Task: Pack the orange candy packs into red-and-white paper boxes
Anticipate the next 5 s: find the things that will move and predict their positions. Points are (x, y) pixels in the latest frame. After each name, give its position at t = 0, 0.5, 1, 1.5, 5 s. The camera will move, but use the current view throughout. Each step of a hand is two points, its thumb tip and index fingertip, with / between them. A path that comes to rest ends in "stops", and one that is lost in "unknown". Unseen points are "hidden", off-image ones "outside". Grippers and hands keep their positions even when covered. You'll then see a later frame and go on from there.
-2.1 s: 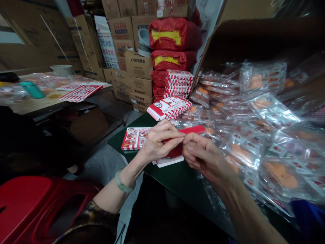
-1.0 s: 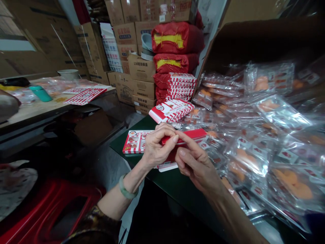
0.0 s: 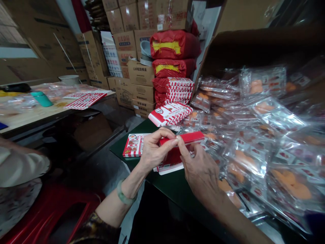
red-and-white paper box: (175, 149) (175, 151) (177, 149) (179, 149) (184, 149)
left hand: (178, 140)/(174, 141) (173, 141)/(169, 146) (178, 141)/(182, 136) (177, 139)/(182, 139) (182, 143)/(179, 139)
right hand: (187, 152)/(177, 137) (179, 154)/(194, 125) (202, 153)/(180, 136) (200, 151)/(180, 139) (276, 209)/(295, 210)

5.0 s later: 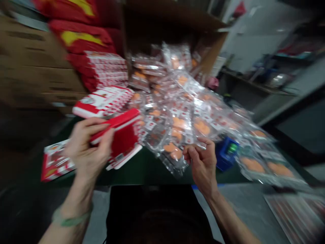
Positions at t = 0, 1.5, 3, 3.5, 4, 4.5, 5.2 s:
red-and-white paper box: (121, 138) (134, 136) (145, 150) stops
left hand: (115, 132)/(107, 129) (130, 145)/(132, 137) (126, 155)/(128, 153) (125, 159)/(125, 163) (122, 159)/(126, 165) (112, 154)/(116, 154) (110, 180)/(115, 183)
right hand: (190, 150)/(199, 144) (125, 147)/(137, 140) (139, 171)/(128, 154) (137, 174)/(128, 159) (134, 172)/(125, 158) (128, 185)/(114, 160) (126, 200)/(111, 177)

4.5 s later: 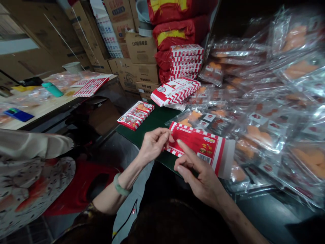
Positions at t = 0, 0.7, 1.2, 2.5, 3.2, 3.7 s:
left hand: (171, 136)/(173, 138) (167, 155)/(168, 160) (164, 144)/(166, 145) (164, 154)/(168, 154) (167, 150)/(166, 153) (187, 181)/(201, 174)
right hand: (178, 168)/(174, 142) (174, 179)/(167, 154) (175, 185)/(166, 159) (160, 190)/(163, 148) (162, 188)/(148, 169) (187, 151)/(179, 143)

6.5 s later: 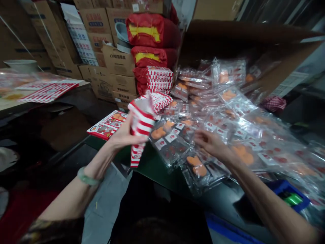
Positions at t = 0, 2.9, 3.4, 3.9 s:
red-and-white paper box: (141, 129) (169, 143) (167, 146) (167, 141)
clear pack of orange candy: hidden hidden (228, 107) (211, 98)
left hand: (148, 143)/(147, 118) (177, 157)/(168, 128) (176, 161)/(172, 130) (176, 156)/(164, 123)

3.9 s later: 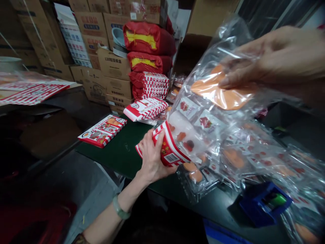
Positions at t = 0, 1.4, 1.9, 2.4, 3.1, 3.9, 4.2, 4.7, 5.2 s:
red-and-white paper box: (165, 147) (148, 145) (151, 141) (153, 140) (158, 147) (159, 144) (159, 147) (156, 151) (160, 150)
clear pack of orange candy: (208, 108) hidden hidden (152, 131) (158, 142) hidden hidden hidden hidden
left hand: (174, 162)/(163, 131) (147, 142)/(133, 128) (147, 137)/(140, 129) (145, 133)/(140, 129) (141, 133)/(137, 131) (154, 127)/(153, 121) (156, 132)/(158, 130) (155, 136)/(160, 135) (156, 149)/(160, 143)
right hand: (218, 89)/(214, 83) (150, 143)/(143, 141) (145, 135)/(146, 136) (163, 145)/(154, 132) (178, 137)/(177, 134) (175, 135)/(176, 126) (174, 139)/(172, 133) (176, 134)/(172, 135) (175, 145)/(173, 138)

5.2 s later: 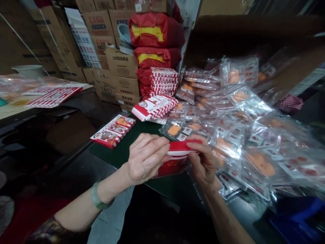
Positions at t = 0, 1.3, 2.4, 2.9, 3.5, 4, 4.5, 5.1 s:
red-and-white paper box: (173, 158) hidden hidden hidden (182, 157) (184, 156) (191, 162) (125, 138)
right hand: (191, 151)/(188, 144) (230, 176)/(269, 169) outside outside (254, 214)/(253, 235) (188, 157)/(186, 179) (212, 163)/(204, 165) (137, 142)/(154, 123)

